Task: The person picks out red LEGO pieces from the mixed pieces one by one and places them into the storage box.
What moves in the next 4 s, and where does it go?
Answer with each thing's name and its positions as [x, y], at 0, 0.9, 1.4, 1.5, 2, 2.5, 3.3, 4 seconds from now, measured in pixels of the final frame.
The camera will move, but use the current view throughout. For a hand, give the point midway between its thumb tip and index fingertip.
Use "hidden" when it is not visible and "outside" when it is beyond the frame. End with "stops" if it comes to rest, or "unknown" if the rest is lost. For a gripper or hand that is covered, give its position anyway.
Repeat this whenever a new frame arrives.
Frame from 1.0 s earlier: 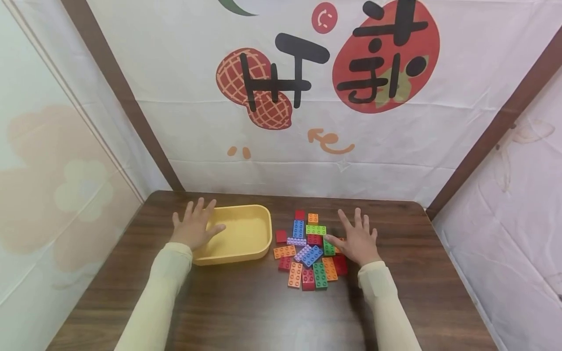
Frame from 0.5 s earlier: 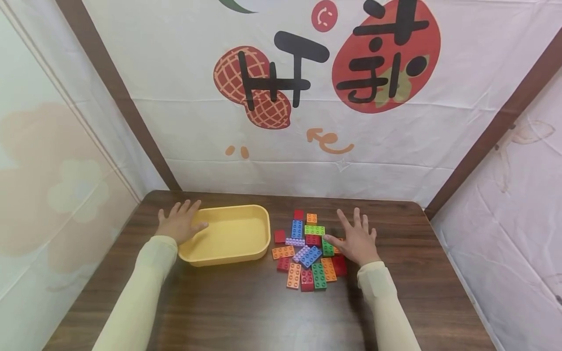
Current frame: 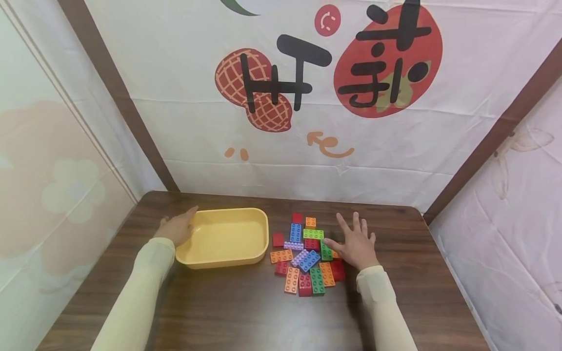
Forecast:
small red square LEGO brick: hidden [346, 250] [349, 250] [350, 248] [347, 238] [325, 226] [276, 218] [234, 225]

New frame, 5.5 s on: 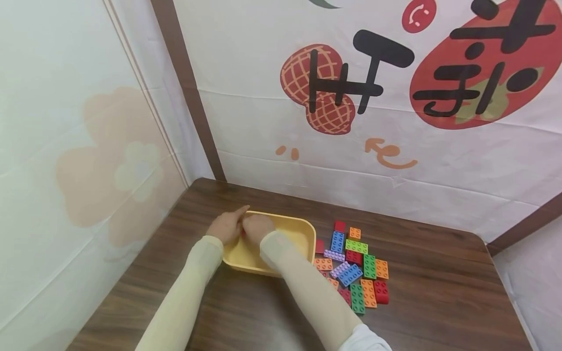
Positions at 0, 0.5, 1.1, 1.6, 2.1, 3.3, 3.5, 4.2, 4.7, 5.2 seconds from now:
small red square LEGO brick: [323, 276] [323, 276] [323, 276] [323, 276] [323, 276] [319, 278] [328, 268] [333, 244] [327, 240] [322, 236]
right hand: [235, 229] [236, 226] [258, 217] [292, 215] [314, 226] [306, 279] [314, 271] [319, 244] [313, 242] [308, 238]

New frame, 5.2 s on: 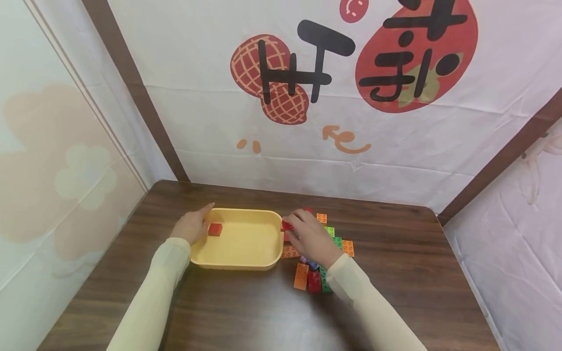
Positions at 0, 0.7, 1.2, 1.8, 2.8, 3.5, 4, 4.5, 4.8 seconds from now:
small red square LEGO brick: [287, 225] [264, 219] [244, 217] [227, 218] [213, 227] [208, 233] [209, 240] stops
right hand: [272, 228] [251, 222] [231, 220] [215, 221] [200, 229] [196, 235] [195, 238] [202, 245] [203, 242]

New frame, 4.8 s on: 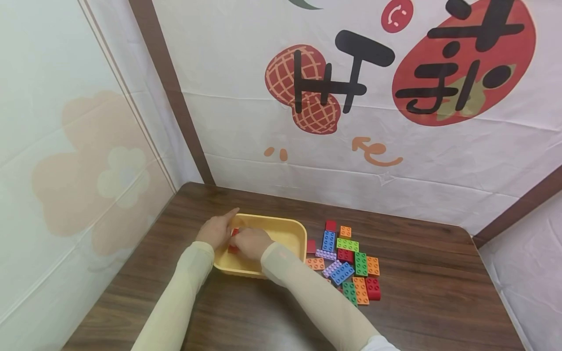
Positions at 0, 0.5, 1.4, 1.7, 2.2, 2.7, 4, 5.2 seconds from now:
small red square LEGO brick: [330, 225] [330, 225] [330, 225] [330, 225] [330, 225] [330, 225] hidden [328, 209]
right hand: [226, 247] [226, 243] [225, 231] [233, 228] [251, 226] [265, 223] [307, 224] [316, 208]

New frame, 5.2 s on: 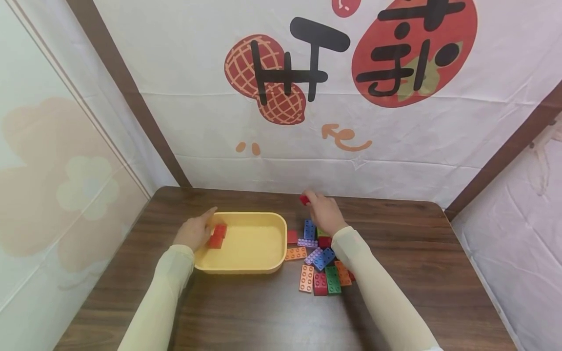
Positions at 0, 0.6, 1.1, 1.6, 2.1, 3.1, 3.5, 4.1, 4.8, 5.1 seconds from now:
small red square LEGO brick: [305, 200] [304, 202] [294, 203] [276, 207] [255, 213] [232, 228] [231, 229] hidden hidden hidden
right hand: [292, 200] [291, 205] [280, 206] [262, 210] [241, 216] [220, 231] [221, 231] [217, 231] [215, 237] [213, 237]

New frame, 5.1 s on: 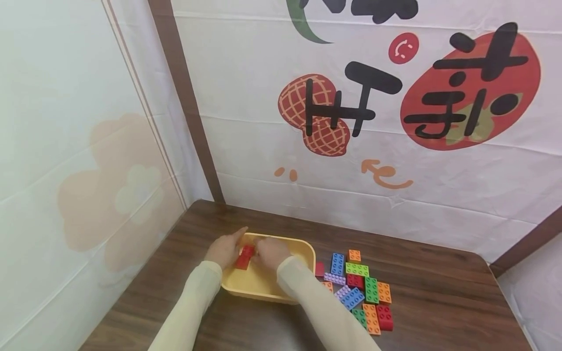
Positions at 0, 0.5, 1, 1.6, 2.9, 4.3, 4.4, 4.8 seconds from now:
small red square LEGO brick: [320, 268] [320, 268] hidden hidden hidden [332, 237] [330, 236] [319, 236]
right hand: [244, 254] [245, 244] [253, 237] [279, 239] [305, 262] [317, 235] [316, 234] [298, 234]

